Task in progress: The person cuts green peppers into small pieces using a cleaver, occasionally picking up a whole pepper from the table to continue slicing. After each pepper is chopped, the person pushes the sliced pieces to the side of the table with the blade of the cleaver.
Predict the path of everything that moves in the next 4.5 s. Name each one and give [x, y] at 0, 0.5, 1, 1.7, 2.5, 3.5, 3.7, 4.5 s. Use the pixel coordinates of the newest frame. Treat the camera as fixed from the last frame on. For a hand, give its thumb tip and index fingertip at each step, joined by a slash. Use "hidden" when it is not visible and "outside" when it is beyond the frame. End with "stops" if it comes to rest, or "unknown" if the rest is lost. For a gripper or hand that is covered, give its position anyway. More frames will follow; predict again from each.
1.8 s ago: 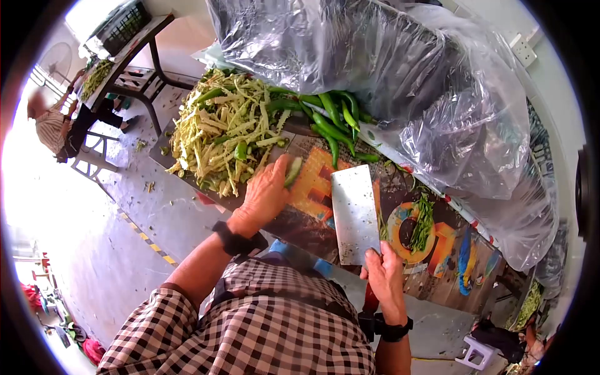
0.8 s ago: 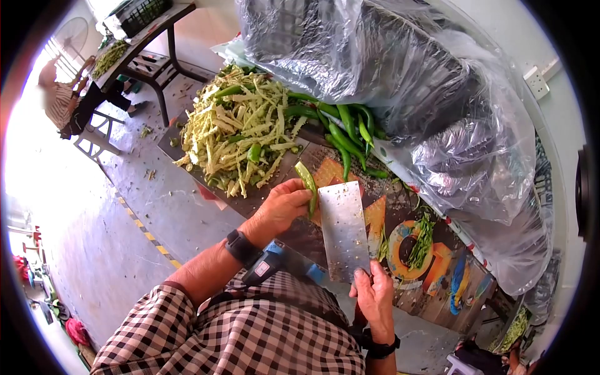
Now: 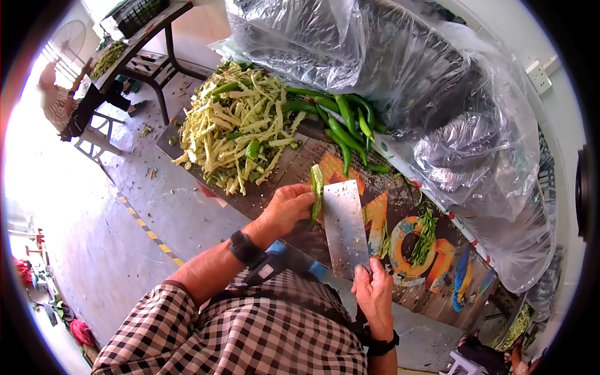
split green pepper: [317, 192] [320, 200] [317, 205] [318, 209] [316, 210] stops
pale pepper core strip: hidden [323, 189] [318, 192] [320, 196] [318, 196] [318, 195] [316, 195] [276, 169]
left hand: [314, 192]/[318, 192] [317, 203]/[325, 198] [311, 207]/[320, 206] [314, 209]/[321, 209] [317, 208]/[328, 204] [324, 206]/[316, 193] [318, 204]/[316, 198] [263, 152]/[271, 134]
right hand: [359, 267]/[359, 266] [360, 262]/[360, 268] [360, 253]/[356, 252] [361, 254]/[356, 247] [360, 260]/[358, 257] [360, 267]/[356, 262] [359, 267]/[357, 265] [359, 271]/[362, 260]

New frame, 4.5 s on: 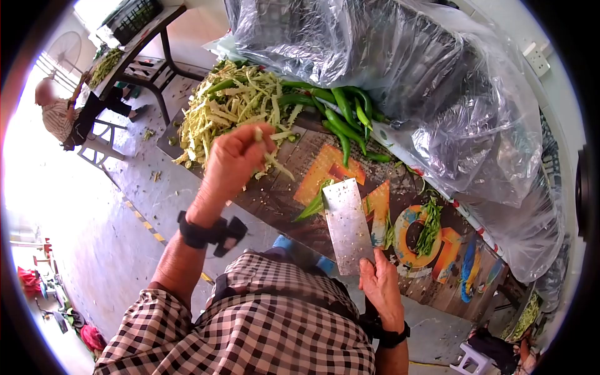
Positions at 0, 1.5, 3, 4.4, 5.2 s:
steel cleaver: [349, 234] [358, 250] [353, 253] [356, 252] [359, 256]
split green pepper: [313, 204] [327, 202] [326, 198] [325, 200] [324, 203]
left hand: [259, 146]/[266, 128] [318, 211]/[326, 187] [320, 211]/[323, 203] stops
right hand: [363, 262]/[365, 252] [368, 279]/[366, 278] [370, 281]/[367, 281] [372, 280]/[369, 279] [374, 285]/[374, 283]

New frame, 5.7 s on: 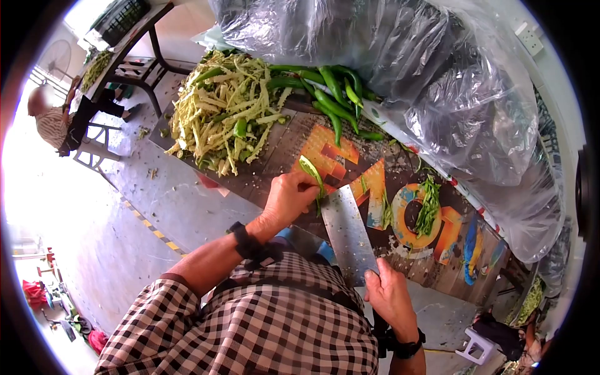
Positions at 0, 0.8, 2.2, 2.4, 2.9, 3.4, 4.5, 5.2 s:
steel cleaver: [351, 241] [347, 252] [348, 249] [344, 254] [368, 243] [383, 237] [379, 218] [380, 214]
split green pepper: [316, 182] [318, 186] [322, 184] [322, 183] [315, 172] [331, 206] [353, 202] [341, 199]
left hand: [316, 189]/[316, 187] [313, 187]/[311, 187] [319, 192]/[319, 187] [315, 190]/[318, 187] [313, 188]/[310, 180] [321, 198]/[326, 193] [335, 224]/[352, 208] [333, 224]/[351, 214]
right hand: [365, 275]/[370, 268] [365, 284]/[371, 280] [364, 280]/[370, 280] [363, 285]/[369, 283] [380, 274]/[381, 278] [391, 270]/[389, 275] [385, 255]/[389, 250] [386, 255]/[391, 244]

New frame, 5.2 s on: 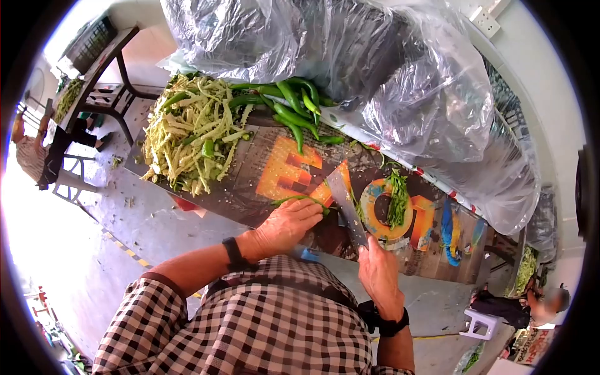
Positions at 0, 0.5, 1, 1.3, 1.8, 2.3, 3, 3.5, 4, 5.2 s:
steel cleaver: [349, 212] [335, 208] [329, 183] [350, 192] [327, 197] [339, 193] [338, 209] [335, 196] [338, 211] [344, 218]
split green pepper: [309, 202] [310, 203] [314, 197] [317, 206] [314, 197] [316, 205] [327, 211] hidden hidden [327, 220]
left hand: [305, 228]/[321, 216] [306, 228]/[318, 217] [305, 224]/[319, 215] [306, 225]/[319, 215] [305, 222]/[318, 214] [304, 219]/[315, 213] [318, 232]/[328, 223] [318, 232]/[327, 223] [319, 231]/[326, 224] [312, 235]/[322, 227]
right hand: [361, 249]/[364, 238] [349, 244]/[353, 232] [339, 217]/[345, 210] [355, 226]/[362, 222] [335, 234]/[342, 222] [346, 227]/[355, 219] [348, 247]/[353, 240] [346, 233]/[353, 225] [350, 247]/[356, 237] [356, 253]/[361, 246]

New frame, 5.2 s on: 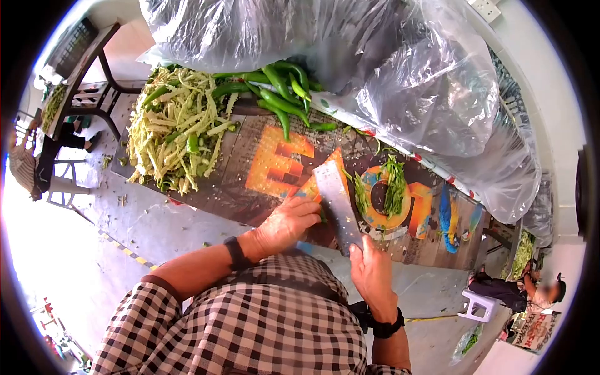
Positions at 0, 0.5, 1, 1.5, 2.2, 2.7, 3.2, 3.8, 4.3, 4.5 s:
steel cleaver: [339, 210] [317, 187] [350, 198] [319, 192] [368, 198] [343, 204] [336, 199] [316, 166] [332, 200] [327, 199]
split green pepper: [322, 213] [321, 213] [320, 214] [320, 213] [320, 211] [324, 204] [323, 200] [321, 199] [319, 199] [317, 196]
small bunch of sliced pepper strips: [360, 195] [360, 195] [360, 195] [360, 195] [386, 191] [369, 190] stops
left hand: [307, 229]/[317, 220] [309, 227]/[318, 219] [307, 225]/[317, 220] [307, 223]/[318, 219] [307, 223]/[317, 212] [311, 218]/[322, 207] [311, 213]/[321, 208] stops
right hand: [353, 247]/[358, 239] [333, 230]/[339, 225] [360, 238]/[366, 230] [335, 234]/[341, 223] [373, 232]/[378, 226] [358, 237]/[362, 236] [353, 233]/[356, 226] [331, 206]/[338, 198] [348, 236]/[353, 228] [344, 237]/[350, 229]

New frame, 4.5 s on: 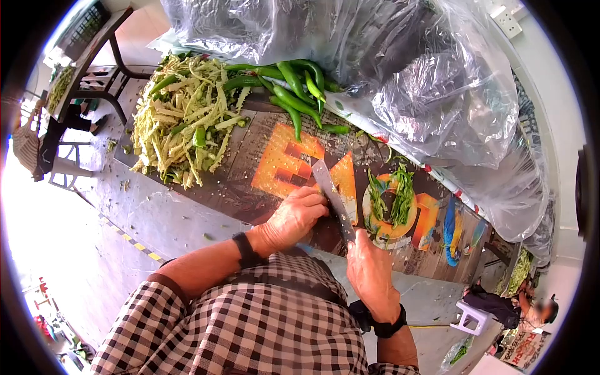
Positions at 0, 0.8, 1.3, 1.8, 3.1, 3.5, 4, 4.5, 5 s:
steel cleaver: [335, 204] [346, 202] [319, 173] [356, 202] [332, 203] [315, 176] [381, 197] [330, 202] [328, 201]
small bunch of sliced pepper strips: [377, 198] [377, 198] [377, 198] [377, 198] [377, 198] [377, 198] [396, 195] [380, 203] [380, 203]
left hand: [316, 216]/[325, 213] [313, 218]/[326, 213] [315, 217]/[325, 214] [310, 221]/[323, 214] [310, 221]/[319, 212] [310, 218]/[320, 213] [304, 221]/[318, 212] stops
right hand: [349, 245]/[355, 237] [359, 243]/[367, 236] [334, 219]/[342, 213] [365, 242]/[371, 236] [347, 242]/[354, 237] [333, 221]/[338, 213] [384, 231]/[392, 226] [348, 241]/[352, 236] [346, 241]/[349, 239]

